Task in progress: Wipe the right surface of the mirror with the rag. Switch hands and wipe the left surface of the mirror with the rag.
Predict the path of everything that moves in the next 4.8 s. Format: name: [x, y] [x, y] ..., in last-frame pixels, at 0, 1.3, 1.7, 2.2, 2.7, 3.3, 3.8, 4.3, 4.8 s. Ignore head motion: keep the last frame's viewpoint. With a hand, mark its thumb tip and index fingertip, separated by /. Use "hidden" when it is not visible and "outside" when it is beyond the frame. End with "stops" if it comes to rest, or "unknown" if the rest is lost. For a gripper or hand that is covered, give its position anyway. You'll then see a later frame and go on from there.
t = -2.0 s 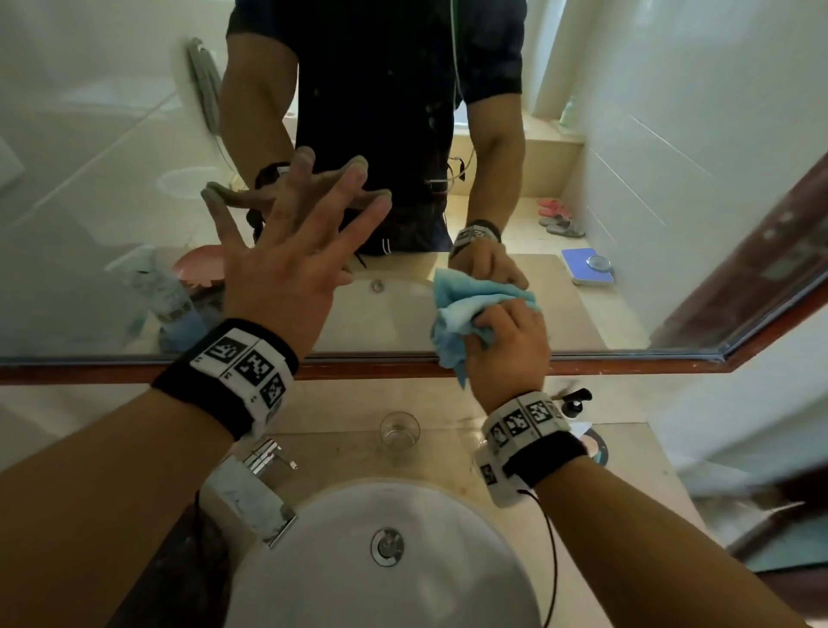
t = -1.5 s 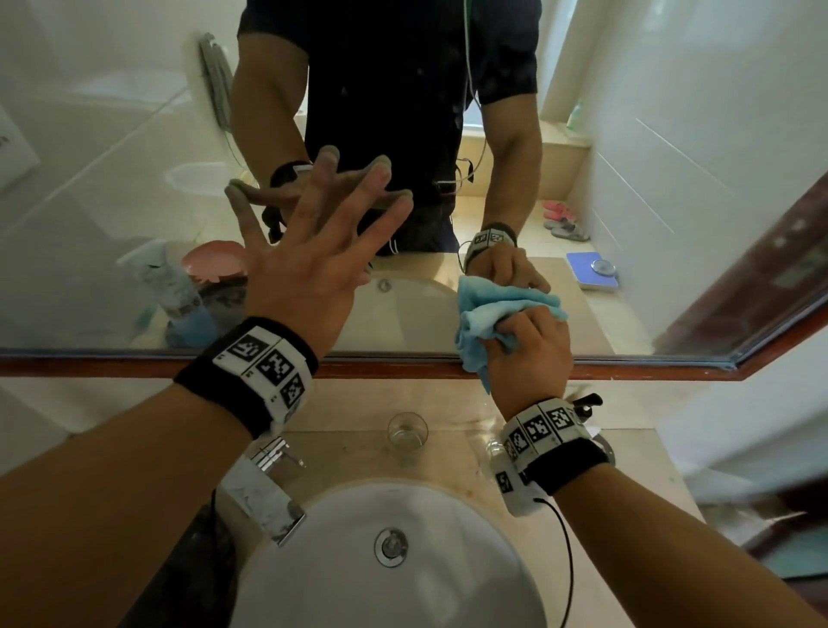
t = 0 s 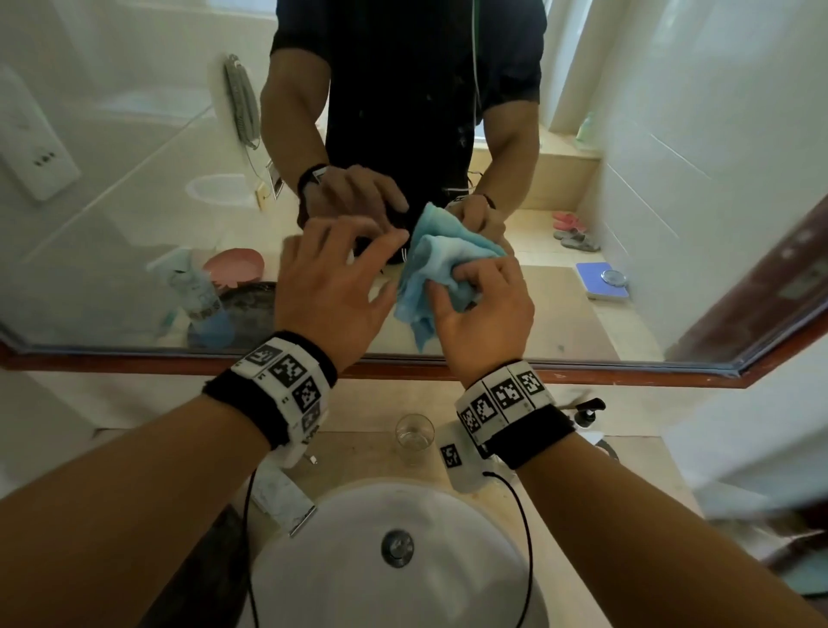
light blue rag: [437, 274] [377, 284] [374, 288] [350, 316] [283, 325] [352, 316] [358, 322] [262, 329] [219, 323]
left hand: [393, 278]/[395, 235] [406, 280]/[351, 280] [401, 276]/[320, 293] [367, 284]/[331, 330] [295, 313]/[249, 316] [373, 298]/[303, 327] [364, 301]/[326, 330] [271, 312]/[239, 330] [224, 299]/[204, 320]
right hand: [431, 278]/[449, 280] [440, 257]/[438, 213] [423, 221]/[437, 104] unknown

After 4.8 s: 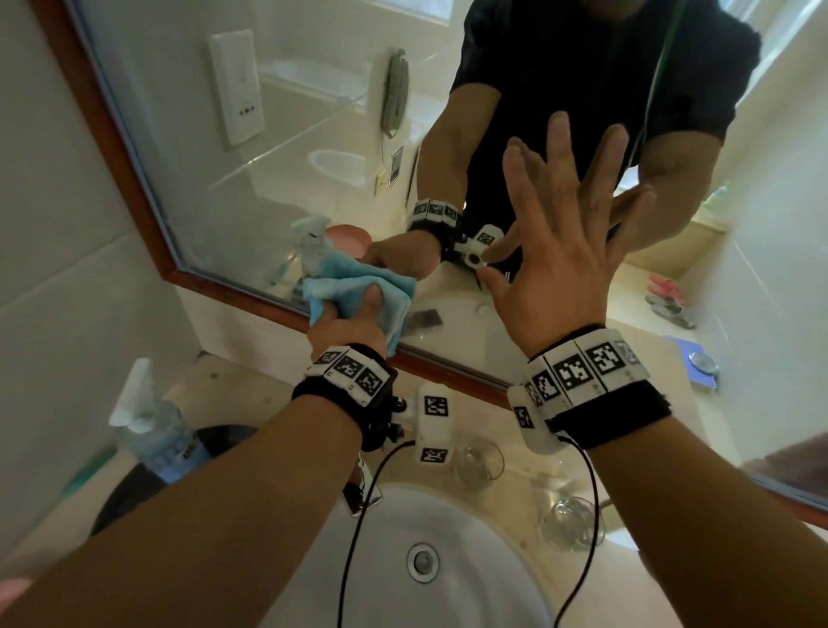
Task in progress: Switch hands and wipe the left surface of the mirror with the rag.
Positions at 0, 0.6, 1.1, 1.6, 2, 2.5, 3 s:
light blue rag: [357, 298] [422, 292] [290, 270] [264, 268] [285, 224] [274, 267] [244, 266]
left hand: [373, 279]/[342, 291] [429, 277]/[401, 280] [295, 259]/[276, 265] [263, 250]/[254, 264] [304, 206]/[273, 209] [279, 249]/[263, 254] [249, 252]/[234, 256]
right hand: [488, 264]/[522, 147] [509, 268]/[533, 171] [418, 240]/[428, 140] [377, 239]/[345, 129] [380, 235]/[347, 131] [381, 237]/[347, 140] [377, 238]/[345, 130]

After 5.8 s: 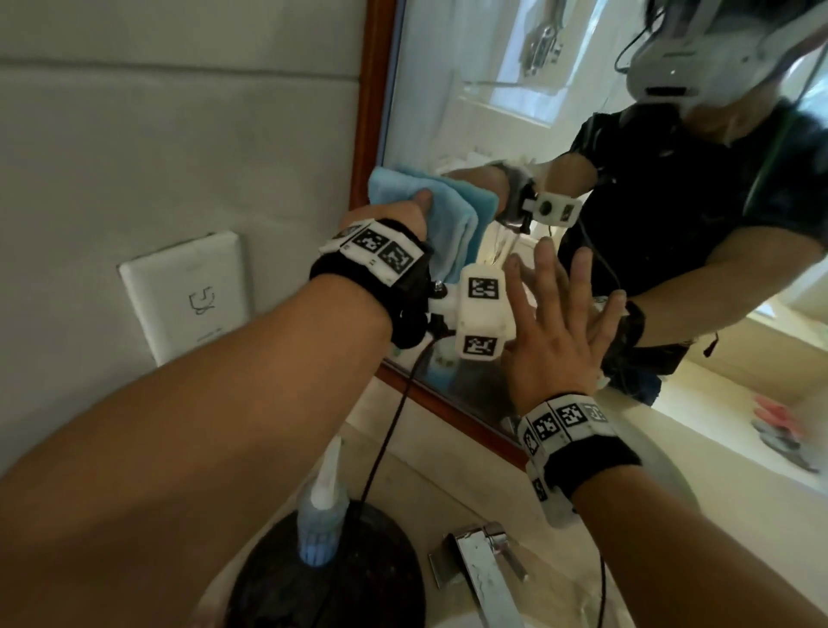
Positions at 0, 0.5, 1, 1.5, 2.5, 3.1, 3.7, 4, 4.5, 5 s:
light blue rag: hidden [402, 238] [393, 277] [403, 220] outside [420, 94] [427, 50] outside outside [434, 36]
right hand: [501, 342]/[518, 257] [528, 273]/[554, 155] [535, 267]/[554, 153] [517, 263]/[552, 155] [522, 185]/outside [545, 160]/outside [540, 157]/outside [514, 154]/outside [532, 157]/outside [539, 156]/outside

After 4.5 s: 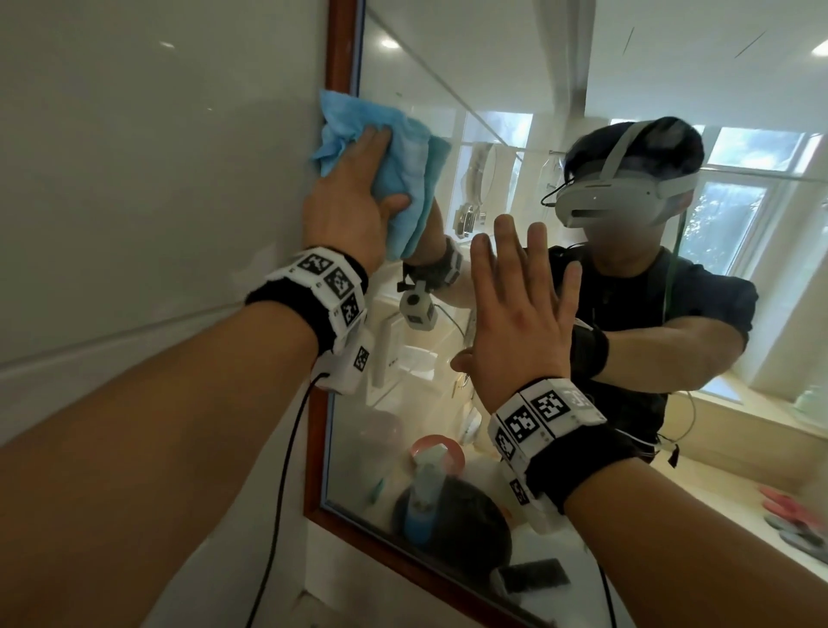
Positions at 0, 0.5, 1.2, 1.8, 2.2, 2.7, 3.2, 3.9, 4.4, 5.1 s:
light blue rag: [378, 159] [368, 261] [381, 89] [363, 285] [350, 372] [346, 450] [350, 505] [426, 545] [354, 502] [481, 574]
left hand: [402, 189]/[380, 124] [390, 290]/[369, 230] [410, 117]/[385, 35] [390, 305]/[366, 251] [379, 395]/[351, 347] [372, 456]/[334, 426] [360, 495]/[328, 491] [438, 539]/[395, 532] [367, 496]/[327, 488] [515, 581]/[457, 549]
right hand: [458, 337]/[489, 239] [463, 336]/[489, 238] [452, 342]/[487, 239] [467, 330]/[488, 240] [469, 342]/[478, 263] [459, 427]/[453, 361] [483, 456]/[457, 386] [509, 498]/[506, 427] [524, 498]/[520, 431] [647, 551]/[642, 472]

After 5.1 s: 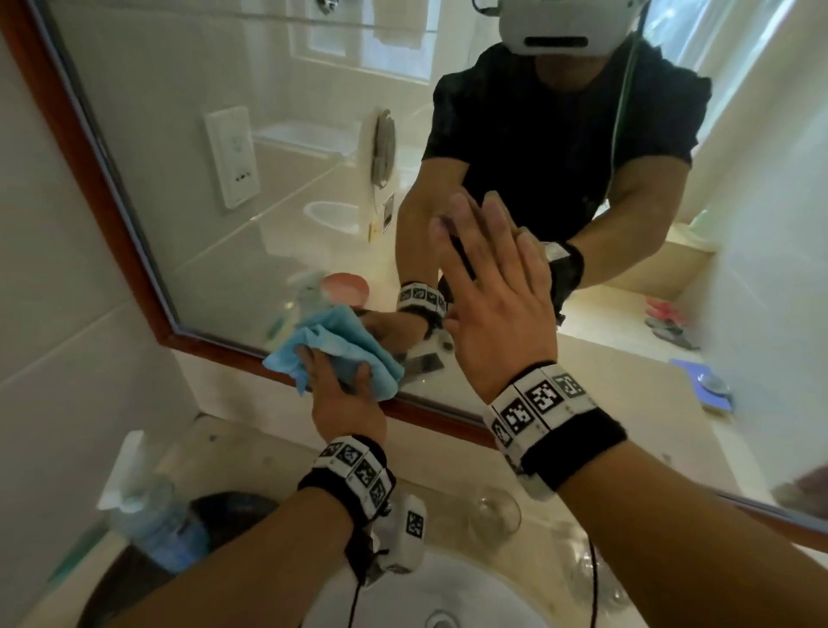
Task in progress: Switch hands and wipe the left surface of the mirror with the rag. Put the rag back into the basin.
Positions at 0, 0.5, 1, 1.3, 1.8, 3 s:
light blue rag: [330, 359] [439, 391] [451, 395] [465, 399] [366, 431] [221, 620]
left hand: [360, 359]/[307, 342] [466, 388]/[408, 374] [459, 387]/[434, 382] [473, 405]/[448, 392] [342, 430]/[344, 413] [183, 616]/[180, 604]
right hand: [457, 301]/[444, 215] [584, 350]/[587, 265] [583, 383]/[584, 314] [514, 421]/[520, 379] [399, 446]/[409, 455] [253, 623]/[271, 615]

